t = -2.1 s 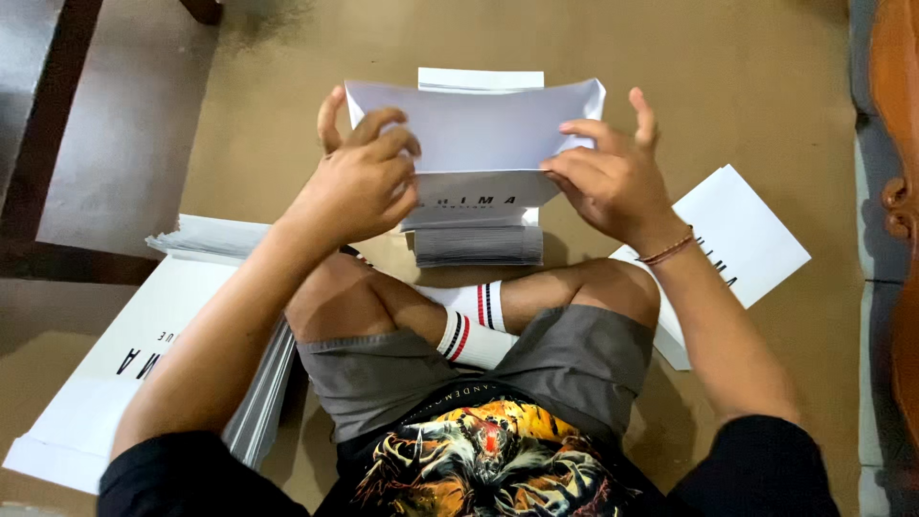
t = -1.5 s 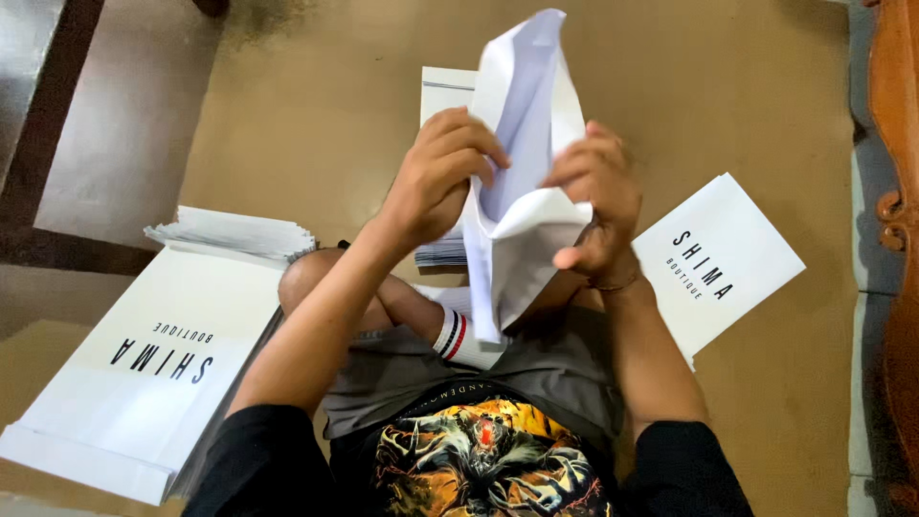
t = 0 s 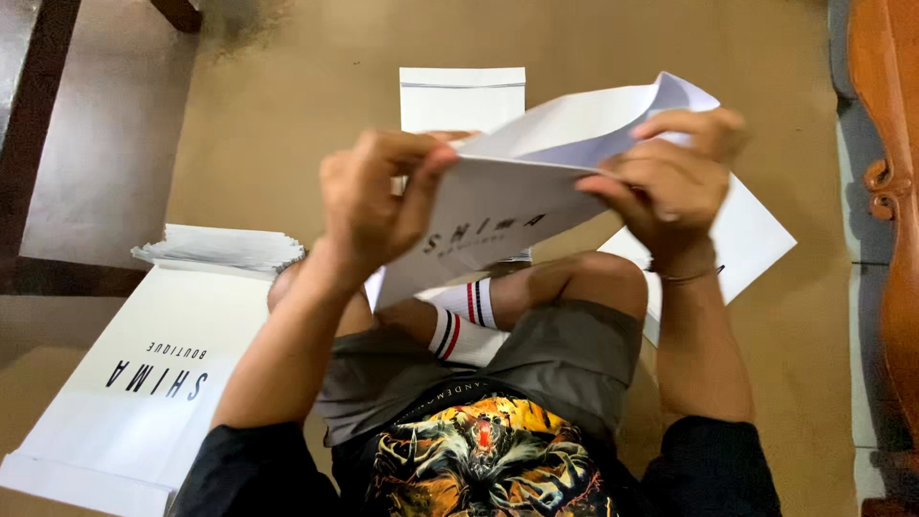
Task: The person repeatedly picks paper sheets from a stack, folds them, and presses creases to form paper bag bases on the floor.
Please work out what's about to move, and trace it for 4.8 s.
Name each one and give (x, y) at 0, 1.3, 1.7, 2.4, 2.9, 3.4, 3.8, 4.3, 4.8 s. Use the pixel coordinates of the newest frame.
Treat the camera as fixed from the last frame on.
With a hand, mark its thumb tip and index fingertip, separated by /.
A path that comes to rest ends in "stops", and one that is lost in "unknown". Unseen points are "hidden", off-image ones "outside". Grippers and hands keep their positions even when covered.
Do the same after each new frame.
white SHIMA paper bag: (510, 194) (453, 175) (486, 189) (488, 209) (511, 157) (750, 148) (759, 226) (751, 246) (692, 245)
left hand: (454, 164)/(445, 154) (476, 179)/(445, 201) (506, 261)/(447, 235) (418, 169)/(405, 178) (308, 78)/(282, 92) (379, 250)/(354, 265) (369, 281)/(360, 280) (388, 276)/(358, 284) (421, 199)/(385, 186)
right hand: (567, 183)/(602, 183) (498, 211)/(530, 220) (516, 211)/(553, 231) (600, 149)/(615, 162) (545, 191)/(579, 146) (725, 199)/(752, 174) (742, 260)/(778, 252) (741, 284)/(773, 278) (621, 207)/(632, 190)

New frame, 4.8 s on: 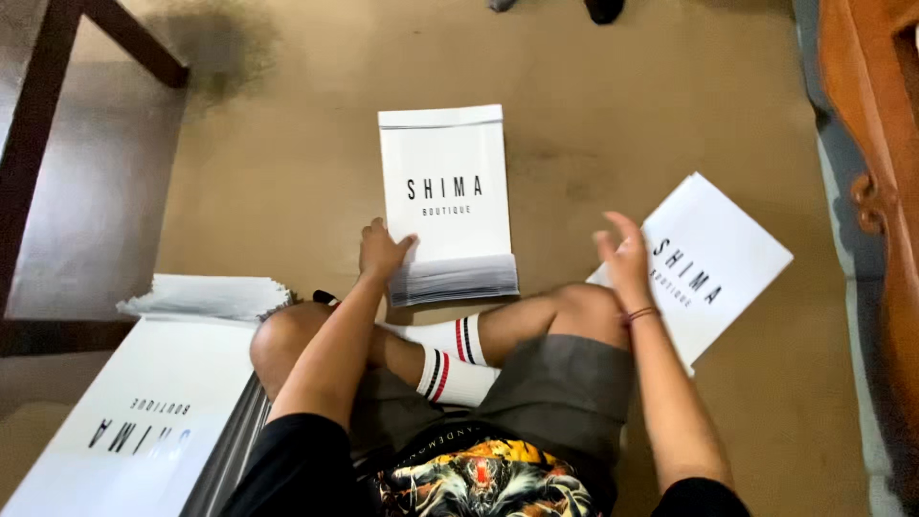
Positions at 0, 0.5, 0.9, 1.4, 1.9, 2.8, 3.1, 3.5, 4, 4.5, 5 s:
white SHIMA paper bag: (445, 192) (440, 181) (433, 201) (418, 217) (421, 223) (448, 224) (434, 220) (438, 216) (442, 215) (434, 194) (436, 200)
left hand: (412, 233)/(376, 222) (390, 241)/(391, 226) (393, 251)/(394, 234) (399, 214)/(406, 176) (408, 178)/(415, 174) (390, 247)/(367, 239) (371, 255)/(340, 236) (359, 206)/(378, 182) (399, 237)/(394, 193) (410, 210)/(390, 210) (397, 219)/(377, 221)
right hand: (610, 231)/(619, 214) (487, 268)/(482, 249) (493, 161)/(492, 110) (499, 202)/(475, 172) (499, 221)/(490, 205) (530, 230)/(566, 213) (544, 208)/(573, 202) (545, 188)/(527, 178) (521, 212)/(523, 180) (418, 212)/(422, 206) (516, 178)/(515, 190)

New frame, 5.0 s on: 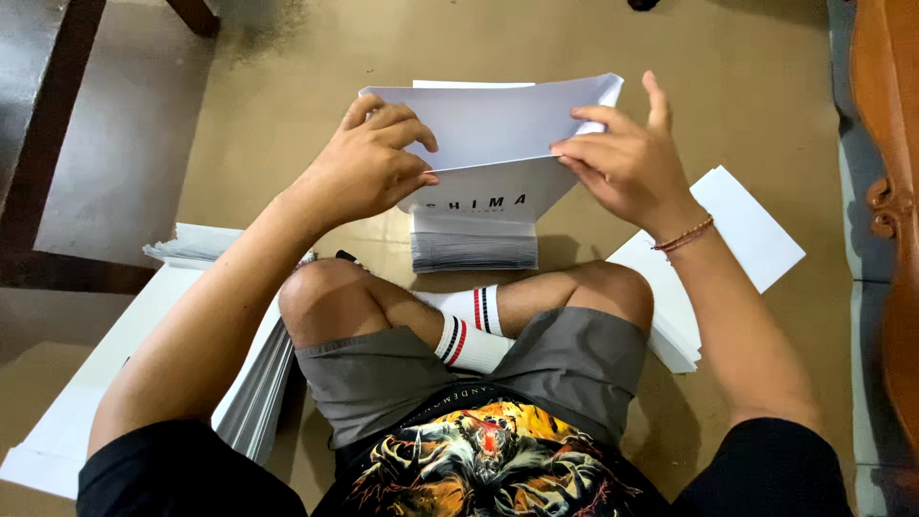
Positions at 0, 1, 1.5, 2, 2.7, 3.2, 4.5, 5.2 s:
white SHIMA paper bag: (488, 161) (484, 177) (493, 174) (502, 163) (531, 156) (568, 148) (501, 192) (501, 190)
left hand: (439, 182)/(418, 183) (452, 151)/(459, 186) (476, 217)/(471, 188) (465, 197)/(465, 182) (505, 203)/(456, 205) (517, 196)/(518, 154) (475, 245)/(474, 200) (476, 207)/(476, 201)
right hand: (559, 150)/(556, 163) (496, 231)/(525, 157) (491, 249)/(538, 201) (501, 221)/(533, 190) (514, 185)/(553, 210) (503, 192)/(517, 177) (507, 232)/(550, 179) (513, 228)/(524, 195)

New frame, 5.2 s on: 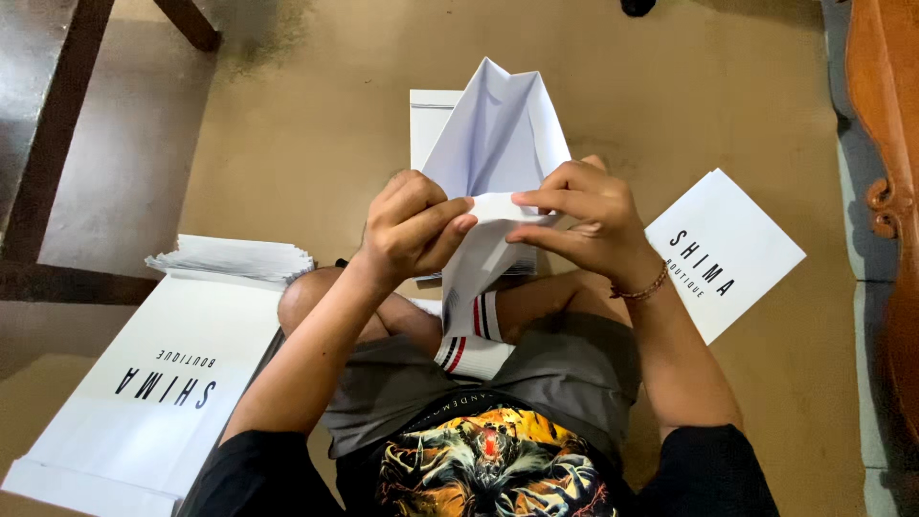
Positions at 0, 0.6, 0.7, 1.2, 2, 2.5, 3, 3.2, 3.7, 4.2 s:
white SHIMA paper bag: (491, 198) (501, 201) (504, 200) (537, 233) (612, 158) (742, 230) (705, 264) stops
white SHIMA paper bag: (431, 129) (431, 129) (431, 129) (431, 129) (431, 129) (431, 129) (431, 129) (431, 129) (445, 174) (426, 192)
left hand: (468, 215)/(468, 209) (504, 243)/(450, 237) (502, 226)/(458, 228) (521, 228)/(514, 199) (362, 101)/(313, 64) (446, 226)/(437, 204) (453, 267)/(443, 266) (454, 285)/(443, 282) (426, 217)/(404, 208) (411, 234)/(416, 217)
right hand: (506, 235)/(516, 202) (512, 230)/(542, 232) (513, 231)/(541, 233) (530, 208)/(528, 191) (608, 187)/(628, 157) (749, 270)/(782, 253) (713, 283)/(745, 279) (637, 231)/(643, 218) (493, 253)/(497, 250) (523, 149)/(516, 106)

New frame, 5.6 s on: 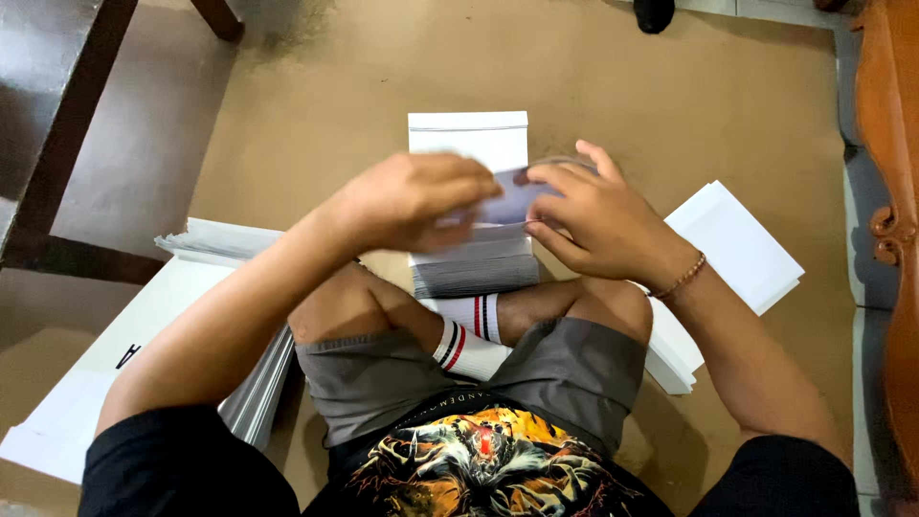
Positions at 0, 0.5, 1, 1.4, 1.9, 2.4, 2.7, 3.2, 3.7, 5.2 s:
white SHIMA paper bag: (481, 208) (488, 195) (490, 197) (491, 197) (494, 179) (471, 190) (478, 187) (467, 172) (505, 198) (518, 200)
left hand: (465, 200)/(490, 187) (415, 194)/(412, 185) (404, 177)/(431, 160) (439, 213)/(432, 183) (447, 208)/(427, 207) (422, 200)/(403, 206) (427, 197)/(409, 203) (463, 189)/(480, 194) (462, 167)/(469, 209) (497, 172)/(489, 138)
right hand: (528, 230)/(537, 224) (573, 202)/(603, 197) (575, 196)/(567, 169) (563, 204)/(566, 184) (467, 200)/(459, 185) (528, 175)/(532, 184) (555, 172)/(560, 184) (507, 197)/(516, 198) (521, 266)/(539, 195) (539, 195)/(531, 195)

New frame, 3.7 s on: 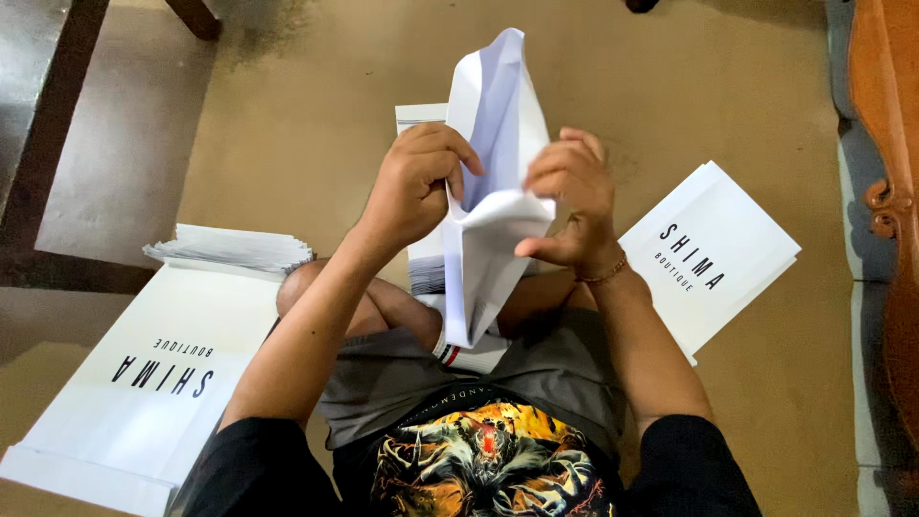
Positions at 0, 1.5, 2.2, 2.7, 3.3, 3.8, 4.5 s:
white SHIMA paper bag: (491, 194) (505, 194) (523, 163) (480, 188) (472, 192) (460, 182) (505, 243)
left hand: (447, 161)/(457, 204) (484, 164)/(474, 130) (442, 112)/(437, 98) (456, 174)/(468, 201) (489, 217)/(473, 178) (478, 173)/(439, 206) (501, 206)/(520, 168)
right hand: (513, 260)/(528, 186) (528, 187)/(519, 187) (576, 159)/(612, 179) (520, 220)/(536, 152) (498, 208)/(512, 177) (492, 201)/(523, 203) (514, 194)/(515, 164)

